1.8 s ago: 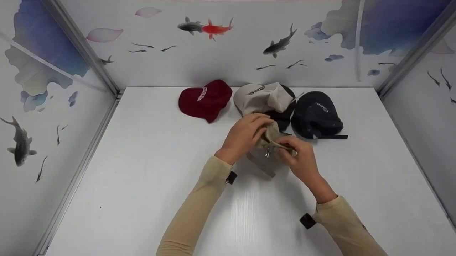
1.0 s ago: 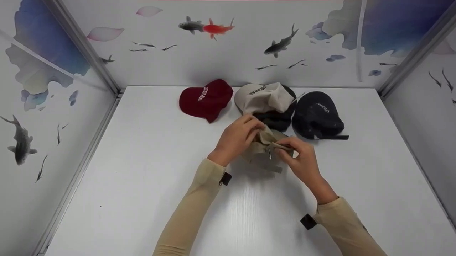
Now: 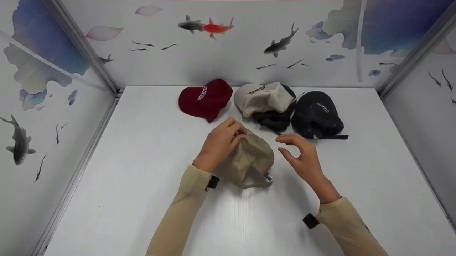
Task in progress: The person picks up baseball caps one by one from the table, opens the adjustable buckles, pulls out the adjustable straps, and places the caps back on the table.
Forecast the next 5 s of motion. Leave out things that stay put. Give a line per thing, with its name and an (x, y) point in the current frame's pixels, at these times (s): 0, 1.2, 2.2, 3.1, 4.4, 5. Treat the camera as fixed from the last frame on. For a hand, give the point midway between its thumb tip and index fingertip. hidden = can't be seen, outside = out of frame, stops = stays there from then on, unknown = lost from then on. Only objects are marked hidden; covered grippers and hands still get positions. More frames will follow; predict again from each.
khaki baseball cap: (244, 158) (194, 152) (169, 136) (159, 125) stops
left hand: (249, 135) (198, 145) (170, 129) (162, 123) (202, 121) (223, 126)
right hand: (280, 145) (299, 133) (323, 113) (322, 118) stops

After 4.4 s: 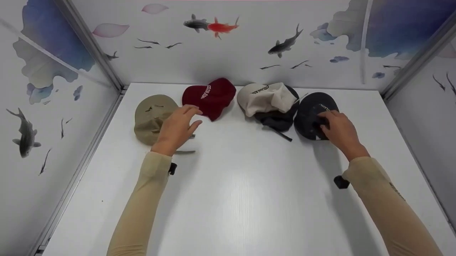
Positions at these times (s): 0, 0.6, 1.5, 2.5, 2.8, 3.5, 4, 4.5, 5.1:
dark navy baseball cap: (316, 116) (315, 117) (310, 131) (290, 144) (281, 146) (275, 148) (277, 149) (275, 148) (272, 144)
left hand: (205, 119) (226, 124) (243, 131) (263, 139) (266, 141) (265, 146) (261, 151) (260, 143) (254, 138)
right hand: (324, 122) (324, 121) (321, 115) (302, 123) (290, 126) (281, 127) stops

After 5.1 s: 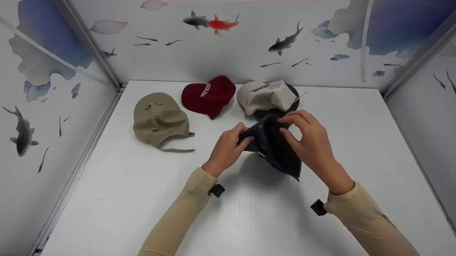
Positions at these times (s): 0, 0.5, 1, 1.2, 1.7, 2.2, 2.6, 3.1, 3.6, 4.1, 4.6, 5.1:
dark navy baseball cap: (273, 143) (266, 134) (266, 132) (265, 130) (266, 127) (263, 125) (261, 125) (263, 130) (265, 134) stops
right hand: (283, 126) (272, 147) (270, 152) (270, 151) (272, 147) (273, 143) (273, 143) (273, 143) (274, 139) (278, 147) (280, 138) (281, 137)

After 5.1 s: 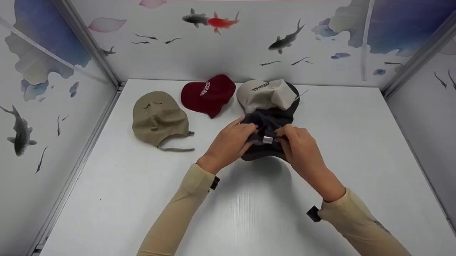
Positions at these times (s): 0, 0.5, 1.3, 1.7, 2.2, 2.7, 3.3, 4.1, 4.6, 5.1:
left hand: (259, 137) (263, 137) (263, 133) (261, 130) (259, 126) (263, 131) stops
right hand: (281, 137) (282, 139) (273, 139) (272, 140) (270, 137) stops

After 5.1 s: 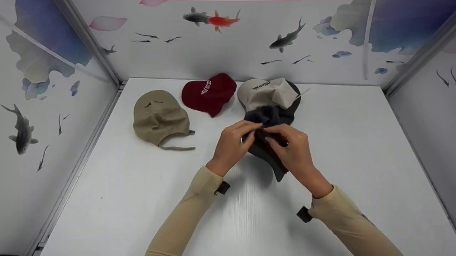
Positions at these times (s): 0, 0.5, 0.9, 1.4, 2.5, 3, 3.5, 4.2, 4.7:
left hand: (263, 129) (261, 128) (261, 129) (263, 129) (261, 123) (259, 123) (256, 121) (248, 116) (249, 116)

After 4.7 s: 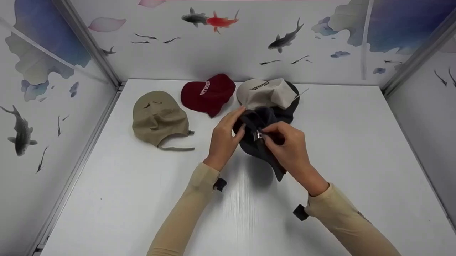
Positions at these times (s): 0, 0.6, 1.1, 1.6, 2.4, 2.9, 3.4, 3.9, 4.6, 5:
left hand: (248, 116) (257, 120) (258, 121) (256, 120) (248, 117) (242, 117) (240, 117) (240, 118) (228, 115) (222, 111)

